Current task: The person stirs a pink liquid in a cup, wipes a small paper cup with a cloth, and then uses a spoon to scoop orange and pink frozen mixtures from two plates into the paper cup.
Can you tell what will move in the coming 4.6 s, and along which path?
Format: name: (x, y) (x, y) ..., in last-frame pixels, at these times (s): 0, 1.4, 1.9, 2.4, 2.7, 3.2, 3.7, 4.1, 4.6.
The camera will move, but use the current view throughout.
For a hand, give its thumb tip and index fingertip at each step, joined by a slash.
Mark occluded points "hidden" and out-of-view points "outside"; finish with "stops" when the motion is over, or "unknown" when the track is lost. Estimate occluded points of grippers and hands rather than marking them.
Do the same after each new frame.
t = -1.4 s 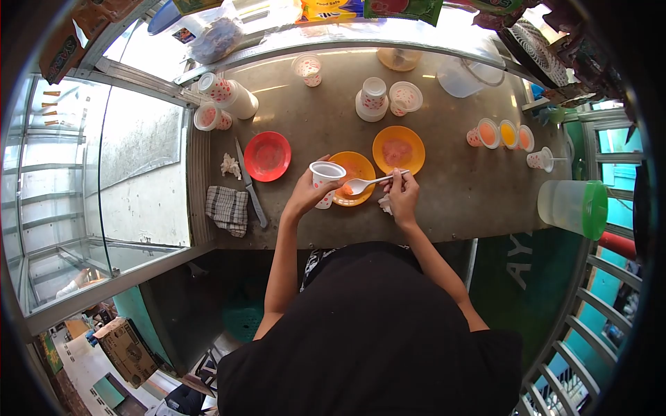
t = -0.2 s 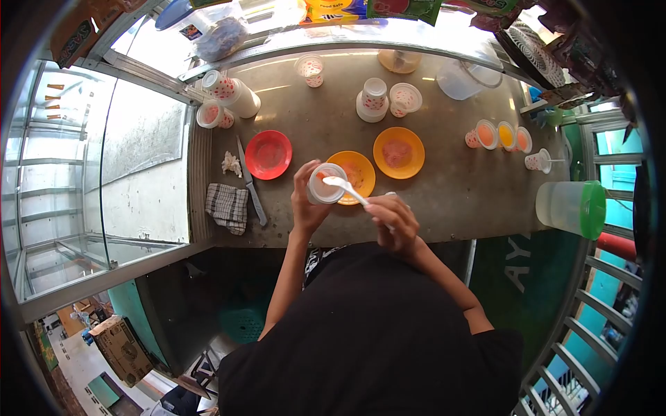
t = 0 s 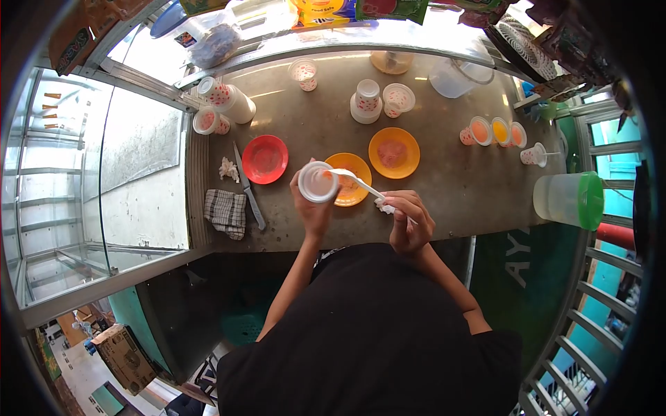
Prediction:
patterned plastic cup with orange mixture: (317, 182) (299, 170) (307, 181) (304, 183) (305, 180) (302, 176) (348, 180) (447, 178) (495, 183)
white plastic spoon: (360, 183) (359, 180) (362, 169) (366, 175) (358, 181) (362, 174) (371, 192) (445, 181) (485, 190)
left hand: (340, 185)/(305, 167) (311, 183)/(294, 161) (320, 194)/(304, 168) (316, 192)/(301, 177) (316, 191)/(301, 176) (310, 193)/(297, 168) (359, 196)/(342, 165) (438, 194)/(428, 160) (480, 198)/(474, 157)
right hand: (393, 206)/(390, 198) (388, 173)/(377, 176) (383, 166)/(377, 166) (385, 162)/(380, 166) (376, 167)/(371, 172) (387, 163)/(379, 166) (367, 196)/(371, 179) (468, 188)/(479, 169) (560, 193)/(562, 187)

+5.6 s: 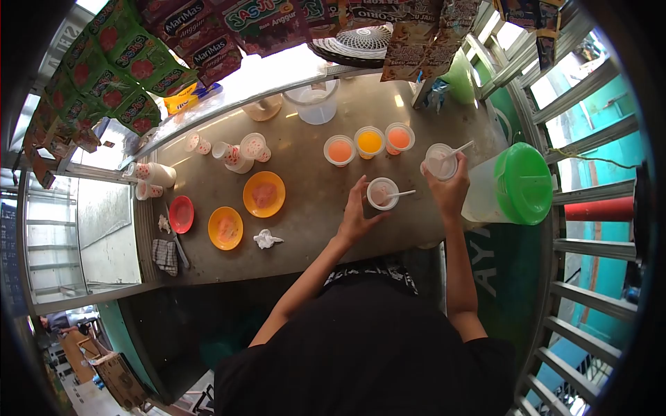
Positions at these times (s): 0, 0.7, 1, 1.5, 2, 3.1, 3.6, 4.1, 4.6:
patterned plastic cup with clear liquid: (440, 162) (356, 211) (345, 219) (354, 212) (356, 209) (365, 202) (366, 201) (358, 204) (364, 203)
white plastic spoon: (457, 151) (362, 186) (353, 191) (377, 192) (387, 197) (389, 185) (392, 185) (399, 179) (385, 185)
left hand: (387, 217)/(362, 176) (373, 211)/(352, 190) (366, 223)/(347, 199) (370, 216)/(355, 196) (372, 213)/(357, 193) (376, 210)/(365, 188) (378, 211)/(367, 189) (370, 213)/(360, 193) (378, 212)/(366, 190)
right hand: (425, 164)/(452, 151) (358, 229)/(362, 183) (349, 223)/(350, 190) (379, 187)/(376, 190) (413, 181)/(400, 189) (398, 177)/(392, 181) (413, 166)/(405, 174) (424, 164)/(415, 169) (396, 179)/(390, 177)

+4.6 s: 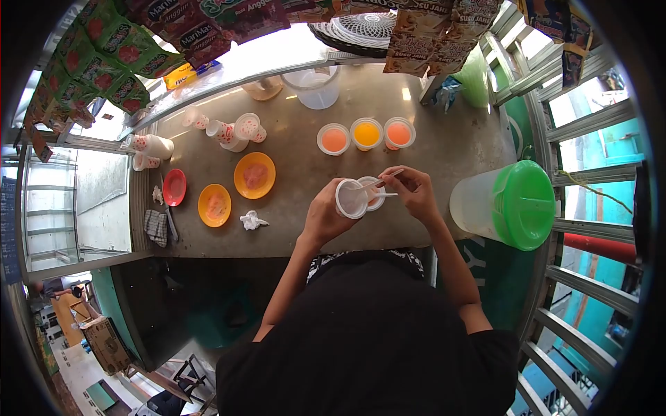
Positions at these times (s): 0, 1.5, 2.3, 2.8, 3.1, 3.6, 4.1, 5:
patterned plastic cup with clear liquid: (350, 199) (340, 197) (347, 196) (344, 195) (342, 195) (332, 196) (348, 195) (445, 180)
white plastic spoon: (373, 184) (388, 179) (371, 184) (372, 185) (380, 181) (389, 179) (374, 194) (462, 193)
left hand: (363, 210)/(353, 185) (351, 208)/(343, 185) (358, 208)/(348, 181) (356, 208)/(347, 183) (354, 208)/(346, 183) (345, 208)/(337, 185) (373, 211)/(358, 179) (386, 228)/(362, 160)
right hand: (386, 178)/(381, 175) (416, 166)/(412, 169) (384, 176)/(381, 178) (402, 169)/(398, 175) (409, 168)/(405, 174) (421, 172)/(415, 172) (378, 201)/(387, 164) (420, 182)/(434, 174)

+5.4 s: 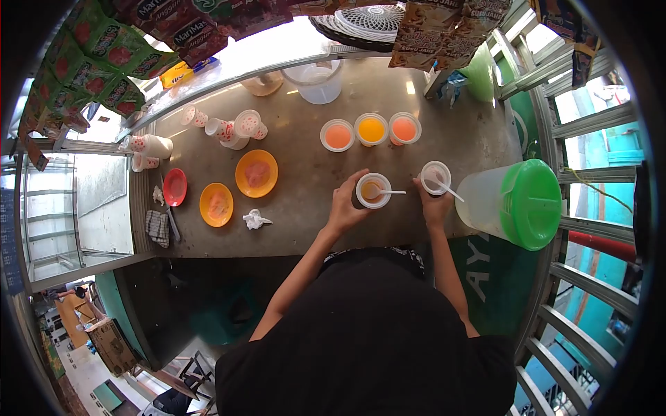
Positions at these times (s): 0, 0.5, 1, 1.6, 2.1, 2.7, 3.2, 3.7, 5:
patterned plastic cup with orange mixture: (373, 190) (371, 191) (363, 184) (366, 185) (365, 186) (366, 187) (365, 187) (367, 188) (385, 194)
white plastic spoon: (389, 191) (390, 190) (375, 180) (378, 183) (375, 186) (368, 187) (369, 191) (373, 185) (389, 190)
left hand: (379, 209)/(365, 171) (373, 203)/(365, 174) (368, 198)/(357, 169) (373, 200)/(360, 170) (374, 201)/(360, 171) (374, 201)/(361, 171) (372, 201)/(358, 172) (373, 201)/(360, 172) (388, 203)/(377, 175)
right hand: (416, 181)/(432, 173) (390, 207)/(400, 189) (380, 187)/(378, 178) (381, 190)/(381, 183) (379, 193)/(379, 185) (376, 198)/(374, 188) (378, 205)/(373, 194) (381, 206)/(378, 199) (406, 207)/(401, 201)

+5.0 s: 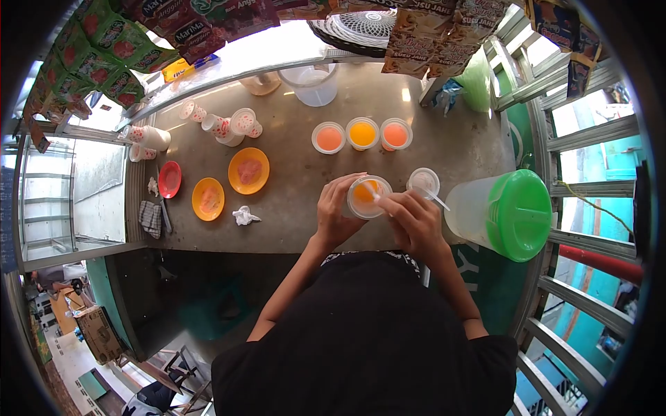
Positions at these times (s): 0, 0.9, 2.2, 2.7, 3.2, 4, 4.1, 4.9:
patterned plastic cup with orange mixture: (367, 197) (380, 199) (336, 217) (337, 221) (339, 218) (344, 208) (342, 205) (343, 191)
white plastic spoon: (373, 192) (397, 193) (334, 220) (336, 228) (343, 221) (340, 209) (347, 203) (347, 184)
left hand: (373, 206)/(362, 178) (388, 206)/(375, 178) (347, 226)/(331, 198) (347, 230)/(330, 203) (349, 227)/(332, 200) (353, 218)/(337, 189) (352, 216)/(336, 186) (352, 201)/(336, 172)
right hand: (388, 211)/(383, 204) (401, 213)/(402, 203) (345, 231)/(347, 227) (349, 236)/(346, 231) (351, 231)/(351, 226) (353, 218)/(353, 212) (354, 213)/(355, 206) (351, 198)/(353, 191)

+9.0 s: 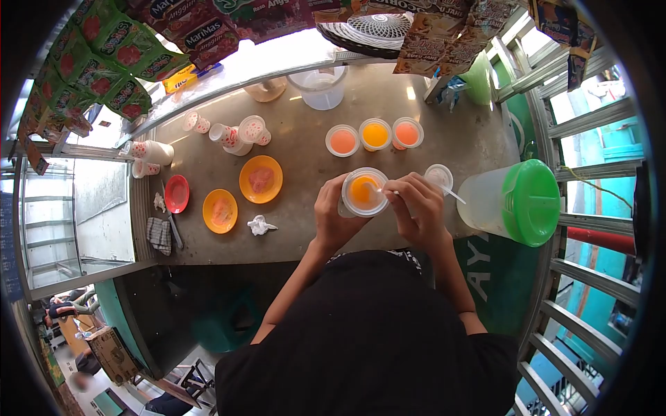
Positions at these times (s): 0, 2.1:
patterned plastic cup with orange mixture: (364, 192) (393, 199)
white plastic spoon: (377, 190) (409, 195)
left hand: (376, 205)/(356, 177) (401, 211)/(386, 184)
right hand: (387, 193)/(388, 190) (417, 198)/(417, 195)

